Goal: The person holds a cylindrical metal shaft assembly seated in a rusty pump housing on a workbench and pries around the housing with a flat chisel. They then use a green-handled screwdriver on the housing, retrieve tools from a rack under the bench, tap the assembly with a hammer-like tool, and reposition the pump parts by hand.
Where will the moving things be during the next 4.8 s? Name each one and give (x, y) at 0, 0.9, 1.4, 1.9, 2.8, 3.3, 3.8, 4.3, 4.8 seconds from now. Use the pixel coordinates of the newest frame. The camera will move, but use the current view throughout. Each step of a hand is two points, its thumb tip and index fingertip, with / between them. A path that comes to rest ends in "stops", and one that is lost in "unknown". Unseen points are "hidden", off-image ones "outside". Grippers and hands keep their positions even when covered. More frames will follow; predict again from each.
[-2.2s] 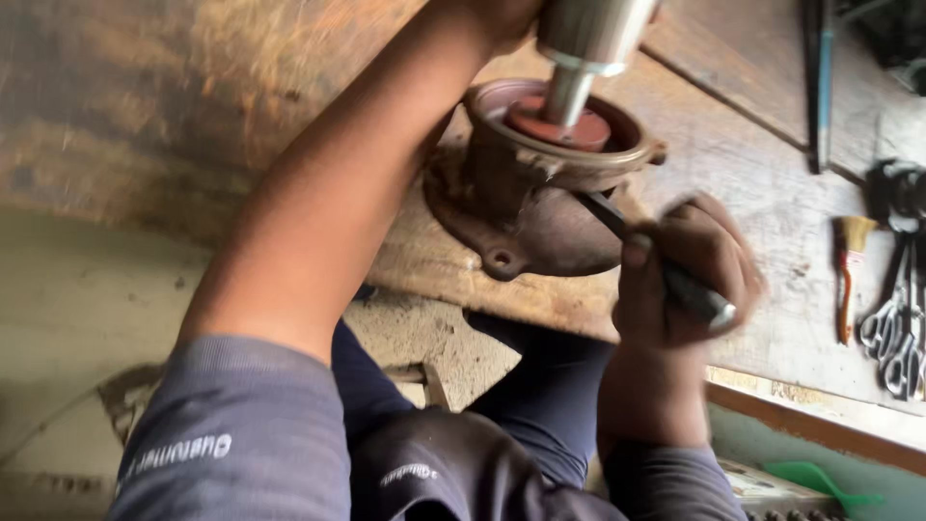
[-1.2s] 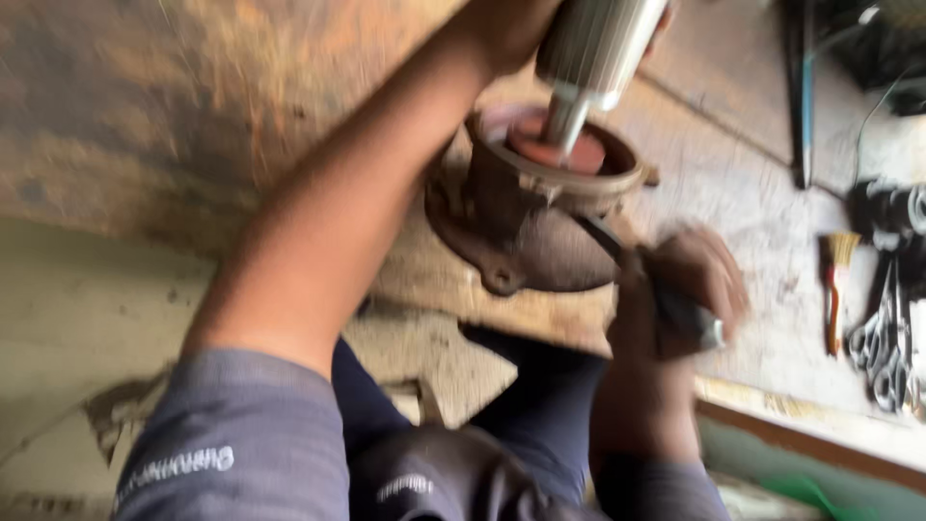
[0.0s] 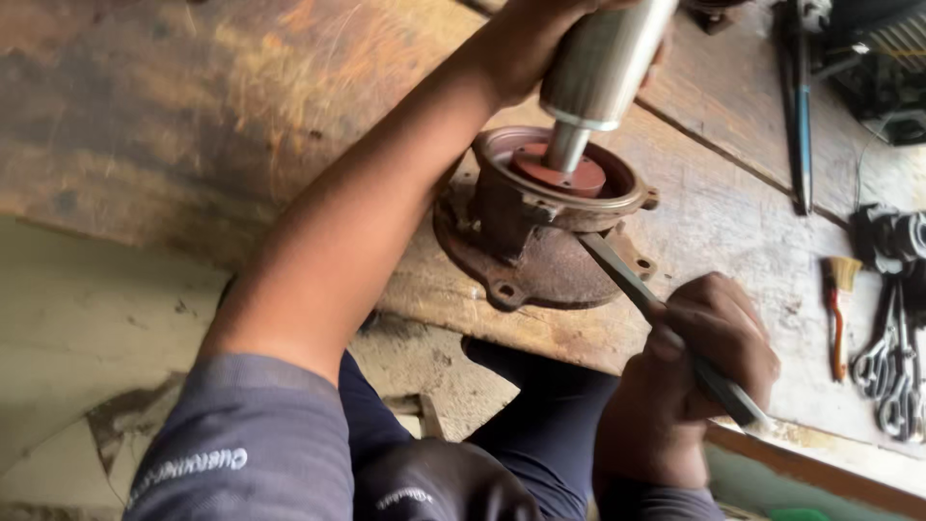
rusty pump housing with metal rotor shaft: (557, 177) (544, 183) (537, 186) (539, 183) stops
flat steel chisel: (670, 329) (747, 310) (635, 300) (620, 288) (635, 342) (624, 320) (579, 299) (588, 308) (610, 294)
right hand: (656, 283)/(663, 303) (783, 324)/(793, 302) (670, 315)/(678, 293) (632, 284)/(633, 287) (595, 283)/(607, 274) (603, 286)/(615, 273) (606, 312)/(607, 314) (572, 304)/(621, 289) (632, 301)/(673, 306)

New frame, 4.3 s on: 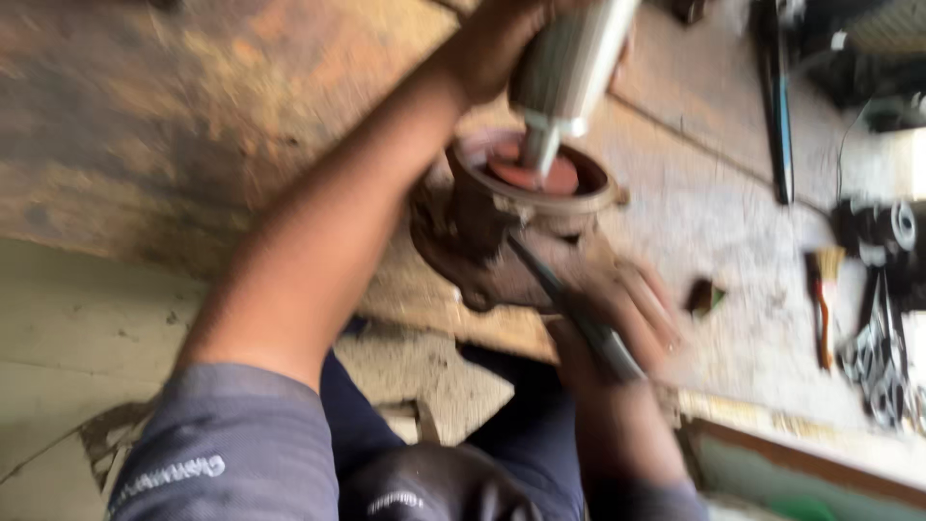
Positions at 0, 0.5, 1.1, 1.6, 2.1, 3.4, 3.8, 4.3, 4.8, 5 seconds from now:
flat steel chisel: (574, 308) (595, 292) (609, 309) (654, 355) (607, 322) (640, 321) (602, 278) (628, 308) (616, 310) (642, 293)
left hand: outside/(621, 39) (561, 1)/(610, 40) outside/(613, 36) outside/(618, 32) outside/(620, 44) outside/(628, 23) outside/(631, 20) outside/(635, 19) outside/(637, 13) outside/(637, 9)
right hand: (557, 304)/(608, 287) (620, 300)/(663, 304) (621, 306)/(647, 316) (664, 348)/(678, 357) (597, 290)/(625, 311) (618, 265)/(657, 264) (610, 274)/(637, 273) (609, 286)/(615, 287) (626, 303)/(634, 288) (698, 315)/(699, 289)

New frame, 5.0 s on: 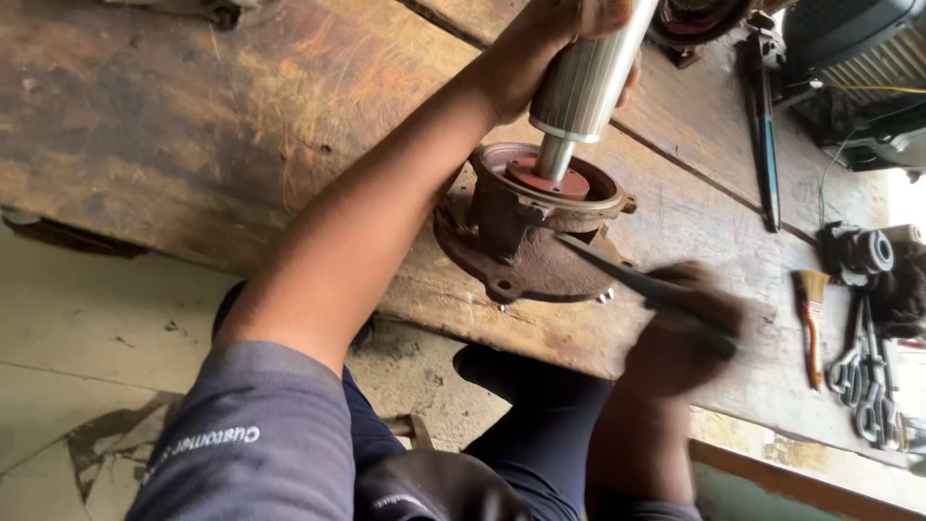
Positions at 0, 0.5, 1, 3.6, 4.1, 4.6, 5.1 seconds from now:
rusty pump housing with metal rotor shaft: (547, 187) (519, 185) (524, 178) hidden hidden (572, 256) (572, 256)
flat steel chisel: (645, 289) (628, 312) (672, 273) (669, 289) stops
left hand: (619, 26)/(639, 49) (570, 27)/(605, 70) (558, 20)/(597, 67) unknown
right hand: (693, 316)/(694, 294) (633, 330)/(659, 318) (678, 279)/(691, 272) (596, 427)/(610, 422) (593, 427)/(610, 421) (538, 417)/(545, 405) (377, 296)/(372, 278)

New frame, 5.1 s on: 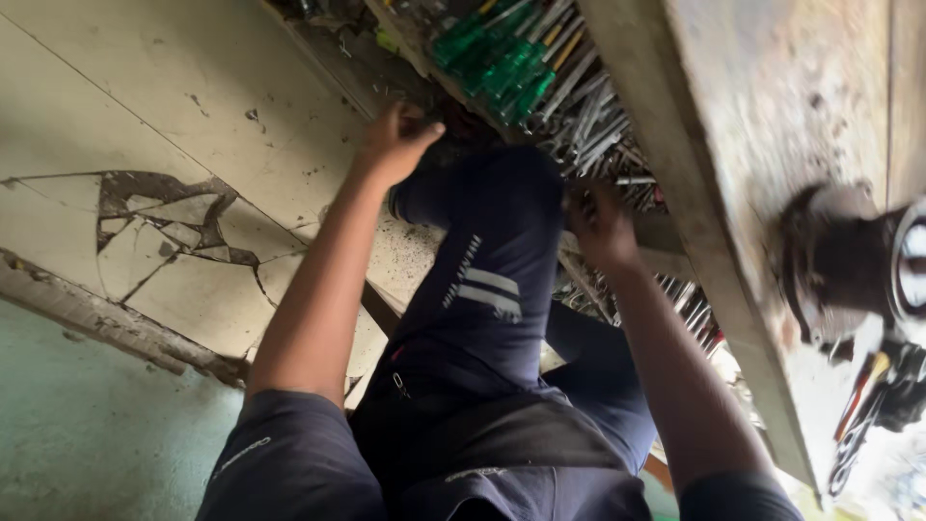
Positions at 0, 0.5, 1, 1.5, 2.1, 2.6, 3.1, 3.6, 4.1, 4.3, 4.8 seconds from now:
flat steel chisel: (822, 324) (822, 324) (822, 324) (822, 324) (822, 324) (822, 324) (800, 285) (785, 272) (868, 352) (837, 394) (908, 411)
green-handled screwdriver: hidden hidden (507, 106) (674, 380) (768, 411) (764, 389) (770, 382) (773, 335) (757, 324) (751, 335) (749, 343)
left hand: (441, 124)/(415, 109) (505, 51)/(494, 30) (479, 110)/(473, 123) (616, 370)/(620, 354) (706, 394)/(698, 380) (708, 388)/(685, 380) (756, 403)/(754, 385) (758, 361)/(756, 351) (747, 352)/(726, 346) (743, 362)/(722, 349) (737, 368)/(718, 358)
right hand: (564, 199)/(571, 179) (544, 106)/(549, 92) (570, 236)/(599, 203) (700, 394)/(772, 357) (794, 431)/(871, 422) (800, 412)/(854, 385) (789, 287)/(817, 289) (768, 282)/(787, 279) (849, 366)/(852, 353) (848, 408)/(852, 391) (869, 423)/(874, 412)

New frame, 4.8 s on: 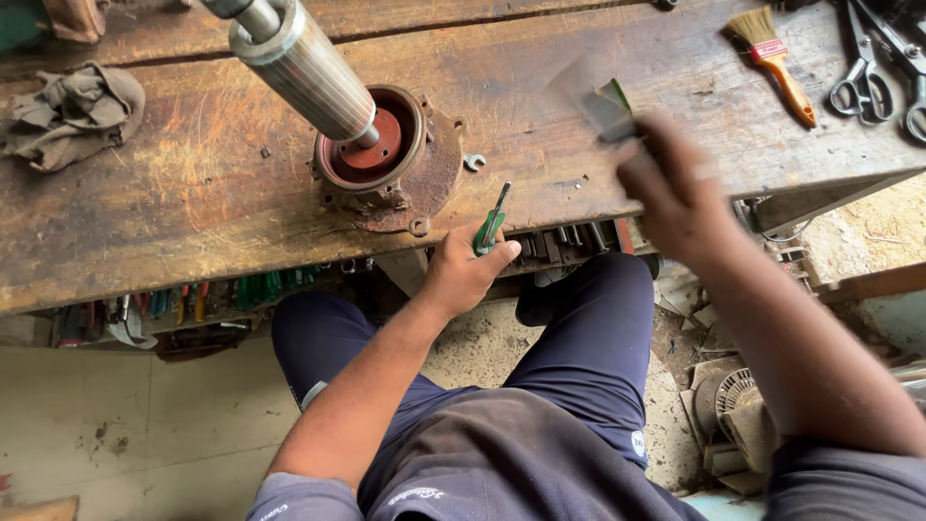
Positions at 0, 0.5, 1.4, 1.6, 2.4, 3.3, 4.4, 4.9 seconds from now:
rusty pump housing with metal rotor shaft: (368, 140) (368, 140) (368, 140) (368, 140) (368, 140) (368, 140) (372, 127) (314, 119)
flat steel chisel: (611, 123) (596, 142) (530, 234) (515, 248) (582, 111) stops
green-handled screwdriver: (492, 226) (487, 239) (483, 253) (478, 262) (459, 298) (509, 273) (519, 177) (479, 146)
left hand: (513, 248)/(491, 260) (509, 260)/(486, 274) (504, 270)/(484, 282) (503, 272)/(482, 285) (465, 310)/(470, 273) (441, 298)/(440, 319) (335, 64)/(320, 66) (222, 15)/(273, 15)
right hand: (621, 161)/(612, 149) (591, 210)/(576, 168) (570, 236)/(555, 196) (565, 253)/(544, 209) (460, 315)/(462, 284) (480, 296)/(478, 271) (497, 184)/(514, 161) (451, 152)/(476, 128)

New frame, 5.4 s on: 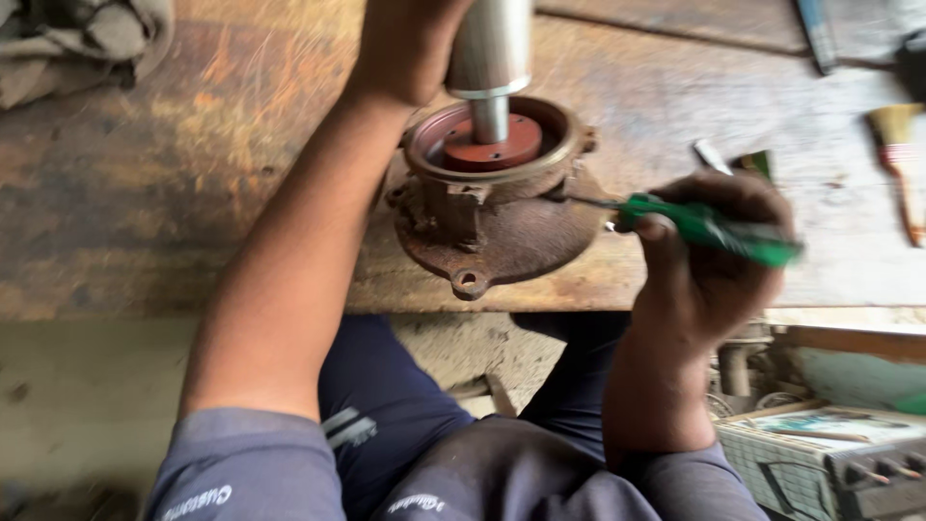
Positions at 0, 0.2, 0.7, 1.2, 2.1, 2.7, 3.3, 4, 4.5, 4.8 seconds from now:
rusty pump housing with metal rotor shaft: (486, 128) (484, 125) (471, 99) (490, 113) (472, 106) stops
green-handled screwdriver: (683, 223) (697, 187) (649, 145) (635, 160) (638, 166) (639, 151) (629, 154) (670, 173) (632, 174) (607, 171)
right hand: (649, 214)/(719, 199) (667, 174)/(854, 166) (621, 145)/(789, 132) (613, 169)/(752, 160) (650, 164)/(785, 161) (636, 145)/(757, 152) (679, 140)/(797, 159) (614, 170)/(720, 182) (632, 171)/(736, 185) (628, 175)/(724, 187)

